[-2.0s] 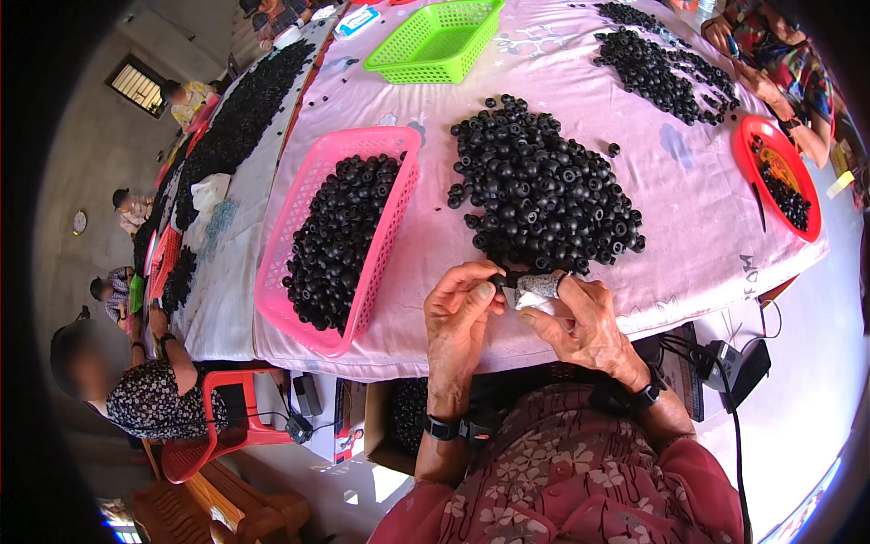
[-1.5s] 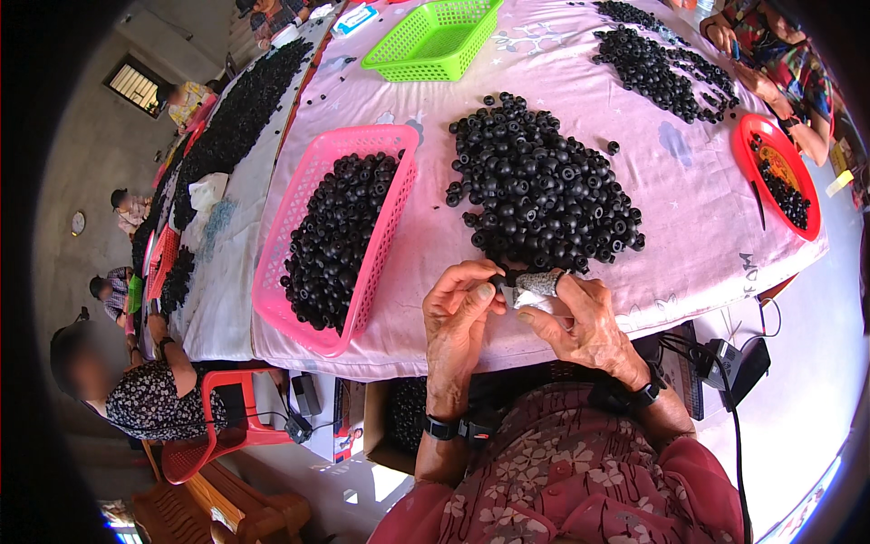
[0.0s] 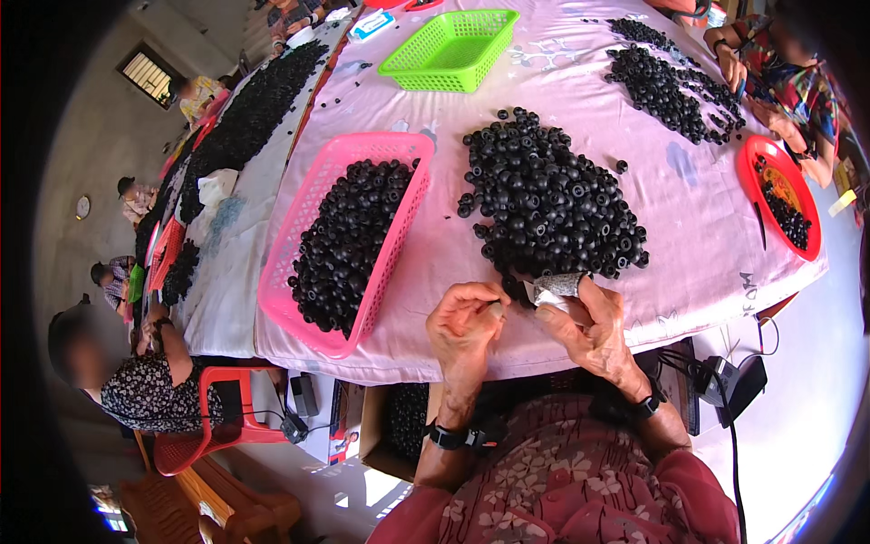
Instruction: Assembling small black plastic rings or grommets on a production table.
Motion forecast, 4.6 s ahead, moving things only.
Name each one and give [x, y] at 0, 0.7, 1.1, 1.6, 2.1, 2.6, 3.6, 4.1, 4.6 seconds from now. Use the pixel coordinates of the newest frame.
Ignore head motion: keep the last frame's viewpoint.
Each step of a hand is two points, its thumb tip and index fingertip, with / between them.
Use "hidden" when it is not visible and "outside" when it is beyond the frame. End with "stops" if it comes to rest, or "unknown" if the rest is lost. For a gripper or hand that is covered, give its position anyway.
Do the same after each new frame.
black plastic ring: hidden hidden [489, 246] [487, 271] [498, 280] [499, 284] stops
left hand: [499, 308]/[491, 293] [356, 247]/[348, 242] [499, 248]/[489, 233] [470, 269]/[489, 254] [496, 287]/[495, 262] [500, 291]/[501, 273] [495, 294]/[498, 275] stops

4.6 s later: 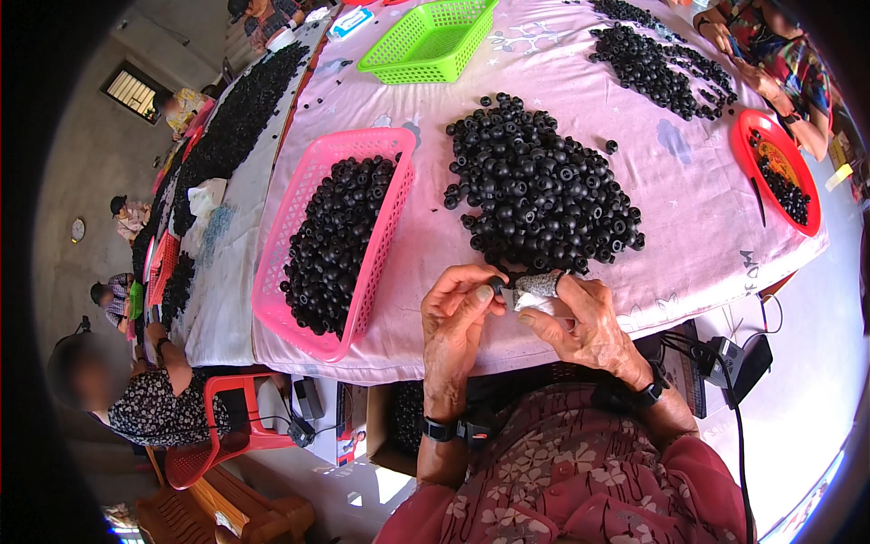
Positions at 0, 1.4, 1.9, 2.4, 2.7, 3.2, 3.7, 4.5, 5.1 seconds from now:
small trimming knife: [515, 299] [515, 297] [517, 297] [524, 282] [522, 283] [519, 288] [516, 296] [532, 285] [602, 248]
black plastic ring: [495, 284] [493, 286] [495, 287] [484, 287] [477, 282] [475, 284] [492, 285] [493, 294] hidden
left hand: [485, 289]/[487, 270] [496, 298]/[490, 274] [496, 301]/[490, 283] [486, 296]/[481, 271] [473, 285]/[478, 269] [458, 277]/[477, 268] [487, 293]/[485, 271] [486, 298]/[493, 281] [384, 305]/[383, 295]
right hand: [523, 319]/[548, 302] [523, 316]/[548, 300] [522, 314]/[547, 300] [530, 301]/[549, 285] [527, 304]/[550, 290] [525, 307]/[547, 291] [524, 315]/[550, 301] [537, 306]/[548, 283] [600, 264]/[609, 247]

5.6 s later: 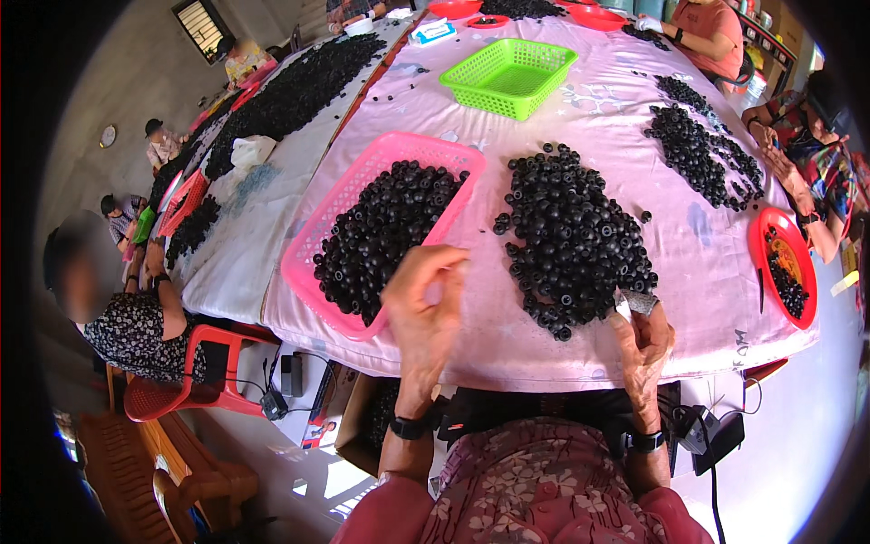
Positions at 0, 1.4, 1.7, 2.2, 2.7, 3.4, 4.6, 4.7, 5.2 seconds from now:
small trimming knife: [621, 302] [566, 330] [561, 319] [528, 323] [525, 325] [568, 298] [593, 301] stops
left hand: [456, 268]/[458, 252] [520, 320]/[526, 306] [528, 329]/[529, 308] [501, 315]/[504, 298] [500, 313]/[505, 297] [512, 325]/[519, 309] [465, 288]/[467, 267] [499, 291]/[507, 270] [503, 298]/[503, 284]
right hand: [615, 316]/[625, 295] [570, 348]/[575, 323] [565, 341]/[572, 322] [532, 340]/[549, 323] [529, 342]/[550, 329] [570, 316]/[581, 294] [590, 318]/[605, 305] stops

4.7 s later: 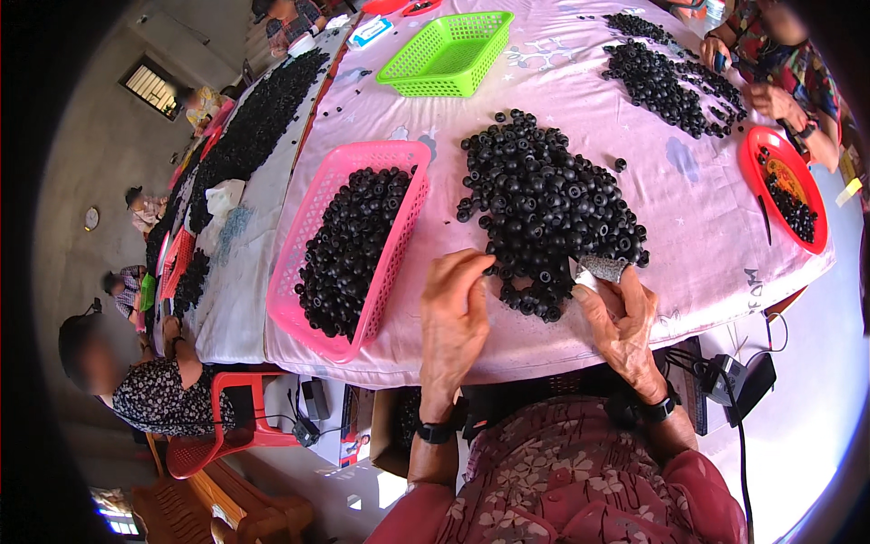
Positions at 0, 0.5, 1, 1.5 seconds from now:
small trimming knife: [576, 271] [573, 274] [553, 285] [518, 313]
black plastic ring: [489, 269] [483, 276] [483, 296] [489, 300]
left hand: [477, 281]/[479, 257] [484, 286]/[480, 272] [475, 302]/[482, 283] [478, 304]/[482, 285]
right hand: [577, 290]/[593, 274] [574, 293]/[591, 276] [556, 307]/[568, 280] [521, 332]/[531, 300]

